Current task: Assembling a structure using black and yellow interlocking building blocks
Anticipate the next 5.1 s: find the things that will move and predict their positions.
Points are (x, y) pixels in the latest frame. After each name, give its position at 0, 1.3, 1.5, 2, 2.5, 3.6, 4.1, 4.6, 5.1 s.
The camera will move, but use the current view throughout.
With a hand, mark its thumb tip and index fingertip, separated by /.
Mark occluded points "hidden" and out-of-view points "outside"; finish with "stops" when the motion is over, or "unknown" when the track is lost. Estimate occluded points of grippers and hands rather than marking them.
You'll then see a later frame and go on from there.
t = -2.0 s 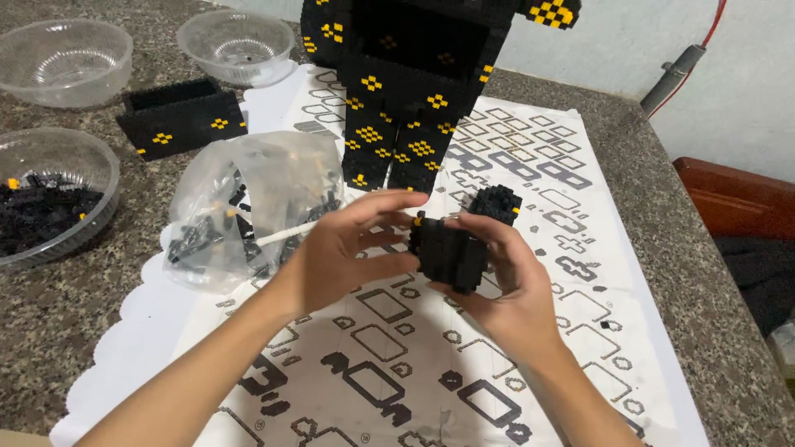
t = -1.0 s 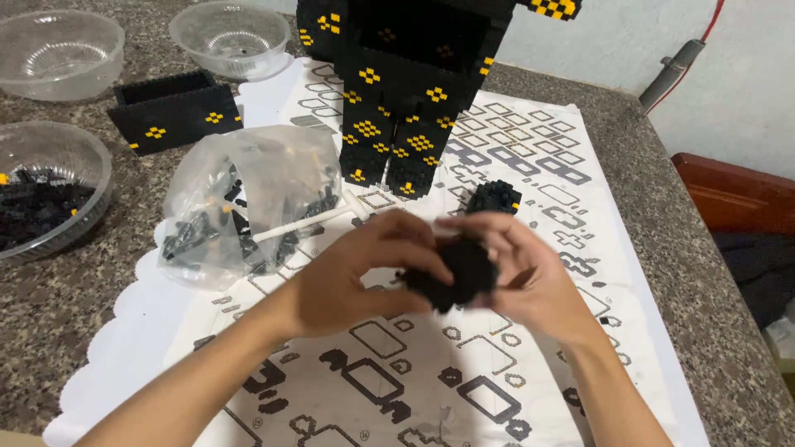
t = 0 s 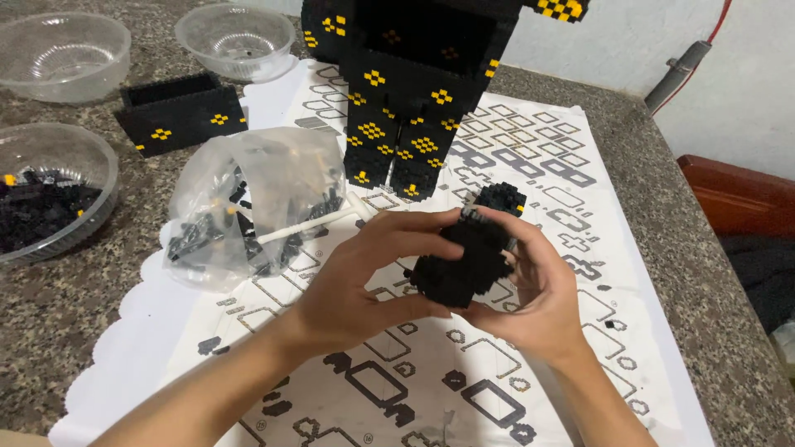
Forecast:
black and yellow block claw piece: (460, 263) (455, 263) (458, 258) (453, 253) (450, 251) (451, 245) (450, 245) (446, 247) (451, 234)
left hand: (448, 308)/(455, 251) (445, 316)/(438, 227) (436, 298)/(439, 227) (423, 284)/(427, 208) (426, 288)/(417, 207) (430, 282)/(426, 227) (423, 279)/(419, 248) (425, 279)/(419, 249) (421, 265)/(425, 239)
right hand: (458, 303)/(486, 211) (459, 306)/(472, 208) (457, 302)/(486, 205) (463, 288)/(540, 228) (457, 285)/(527, 228) (454, 287)/(505, 219) (452, 282)/(491, 225) (443, 288)/(481, 227) (444, 279)/(483, 219)

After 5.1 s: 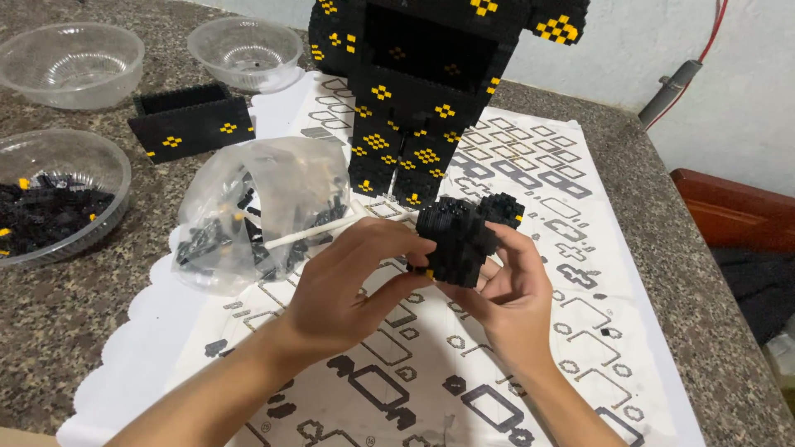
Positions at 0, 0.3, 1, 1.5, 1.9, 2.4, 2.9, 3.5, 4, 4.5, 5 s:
black and yellow block claw piece: (453, 243) (461, 246) (450, 253) (451, 256) (445, 246) (444, 261) (447, 251) (440, 284) stops
left hand: (426, 273)/(429, 247) (425, 280)/(430, 253) (431, 294)/(434, 233) (427, 291)/(439, 240) (432, 278)/(436, 208) (442, 289)/(443, 214) (435, 265)/(432, 213) (417, 271)/(433, 243) (417, 273)/(433, 244) (426, 282)/(439, 249) (429, 280)/(432, 251)
right hand: (446, 287)/(483, 229) (450, 291)/(492, 230) (453, 294)/(480, 237) (447, 300)/(481, 239) (456, 281)/(455, 239) (474, 244)/(459, 285) (435, 296)/(457, 205) (435, 326)/(448, 238) (434, 337)/(450, 240) (428, 335)/(445, 235) (418, 344)/(442, 242)

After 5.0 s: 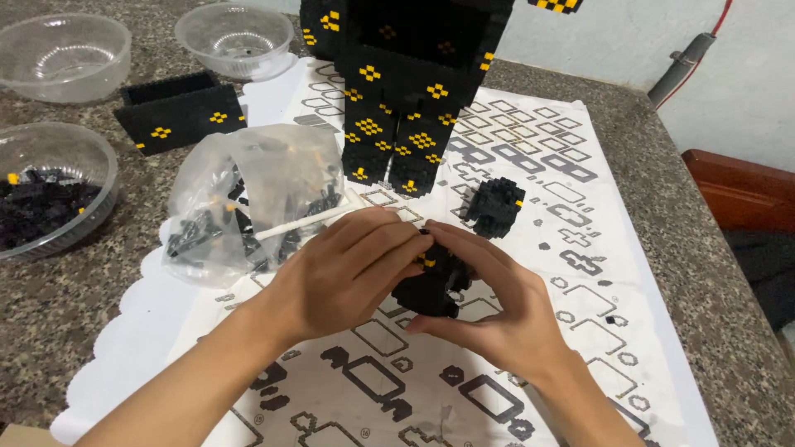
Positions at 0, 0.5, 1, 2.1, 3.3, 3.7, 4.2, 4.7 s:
black and yellow block claw piece: (434, 278) (439, 248) (448, 243) (453, 281) (463, 240) (434, 261) (475, 221) (465, 225)
small white plastic hammer: (309, 220) (309, 220) (309, 220) (309, 220) (309, 220) (309, 220) (338, 207) (383, 205)
left hand: (419, 268)/(421, 239) (415, 265)/(421, 240) (413, 272)/(429, 223) (411, 292)/(414, 258) (423, 263)/(426, 219) (398, 238)/(405, 206) (353, 217)/(353, 193) (384, 209)/(406, 197)
right hand: (410, 335)/(433, 229) (419, 296)/(461, 202) (431, 300)/(498, 182) (457, 305)/(458, 246) (490, 248)/(455, 206) (447, 291)/(430, 219) (477, 230)/(468, 208) (455, 245)/(455, 211)

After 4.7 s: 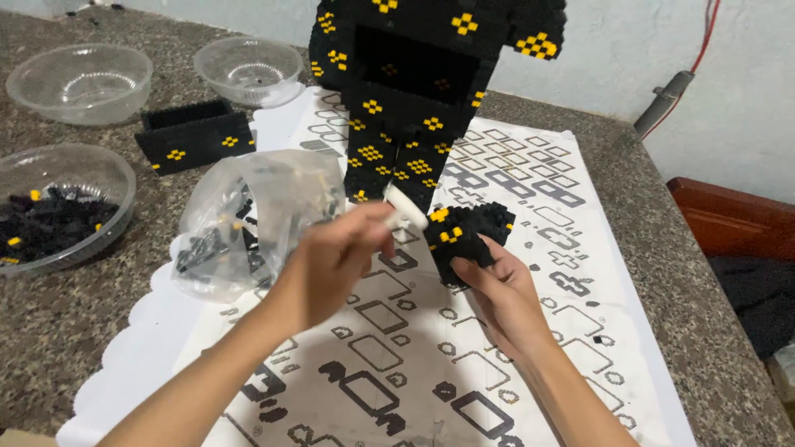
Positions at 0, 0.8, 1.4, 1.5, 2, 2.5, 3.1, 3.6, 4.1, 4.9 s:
black and yellow block claw piece: (458, 246) (451, 250) (445, 257) (451, 255) (460, 259) (451, 262) (443, 261) (448, 271) (440, 274) (452, 259)
small white plastic hammer: (383, 227) (383, 222) (370, 216) (367, 226) (311, 255) stops
left hand: (383, 231)/(403, 219) (389, 224)/(409, 211) (379, 222)/(392, 204) (372, 232)/(383, 227) (417, 272)/(430, 247) (427, 277)/(425, 254) (423, 281)/(433, 234) (422, 284)/(434, 249) (422, 272)/(424, 242) (420, 277)/(430, 237)
right hand: (449, 265)/(450, 233) (462, 257)/(445, 245) (461, 266)/(439, 262) (449, 276)/(444, 245) (447, 284)/(484, 217) (448, 289)/(473, 227) (425, 293)/(457, 229) (416, 322)/(448, 229) (397, 314)/(445, 237) (424, 300)/(486, 227)

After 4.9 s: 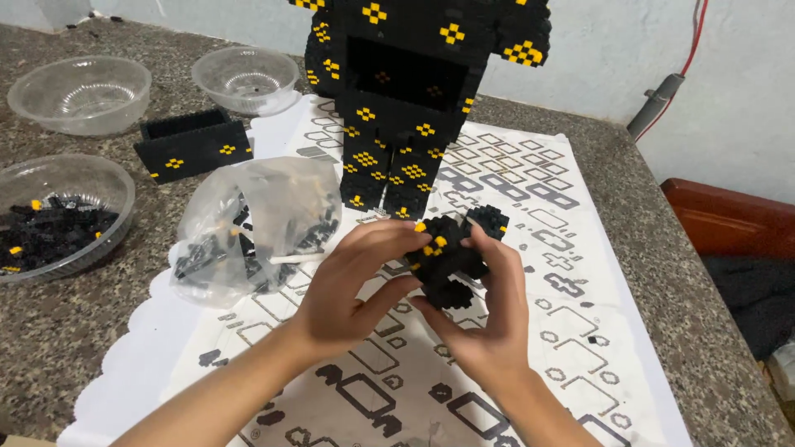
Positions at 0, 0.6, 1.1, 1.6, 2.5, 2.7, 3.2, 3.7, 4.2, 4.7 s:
black and yellow block claw piece: (445, 261) (443, 263) (425, 252) (426, 282) (434, 253) (438, 254) (435, 251) (429, 248) (432, 250) (431, 260)
left hand: (413, 279)/(423, 239) (424, 269)/(435, 246) (412, 261)/(425, 236) (417, 283)/(435, 252) (398, 279)/(432, 272) (423, 301)/(432, 279) (407, 282)/(416, 266) (402, 277)/(389, 265) (402, 279)/(380, 278) (420, 286)/(416, 222)
right hand: (419, 302)/(477, 230) (417, 299)/(464, 233) (454, 281)/(459, 217) (439, 312)/(441, 238) (444, 295)/(469, 247) (443, 298)/(463, 265) (449, 288)/(468, 255) (453, 290)/(489, 251) (460, 291)/(489, 277) (463, 265)/(473, 245)

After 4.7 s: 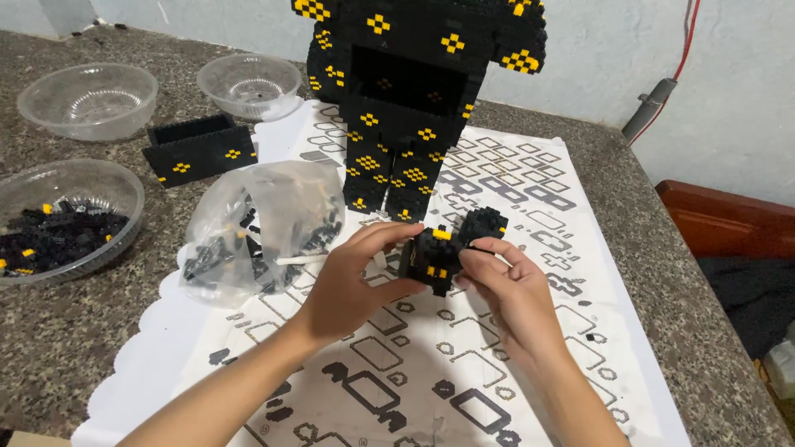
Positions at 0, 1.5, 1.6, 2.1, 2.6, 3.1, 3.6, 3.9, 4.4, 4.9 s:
black and yellow block claw piece: (434, 260) (438, 285) (439, 287) (437, 279) (429, 281) (431, 286) (435, 282) (444, 264) (391, 230) (395, 241)
black block piece with yellow spot: (483, 227) (483, 227) (483, 227) (483, 227) (483, 227) (483, 227) (483, 227) (483, 227) (483, 227) (472, 258)
left hand: (424, 284)/(420, 222) (433, 325)/(436, 247) (437, 325)/(440, 249) (434, 321)/(442, 245) (421, 284)/(431, 255) (417, 290)/(429, 266) (419, 284)/(431, 265) (428, 309)/(424, 218) (401, 276)/(384, 220) (395, 279)/(378, 222)
right hand: (464, 265)/(474, 245) (444, 329)/(445, 248) (438, 330)/(442, 248) (436, 324)/(439, 240) (434, 318)/(435, 250) (433, 316)/(438, 252) (437, 311)/(443, 250) (453, 300)/(463, 228) (486, 244)/(519, 198) (470, 282)/(478, 222)

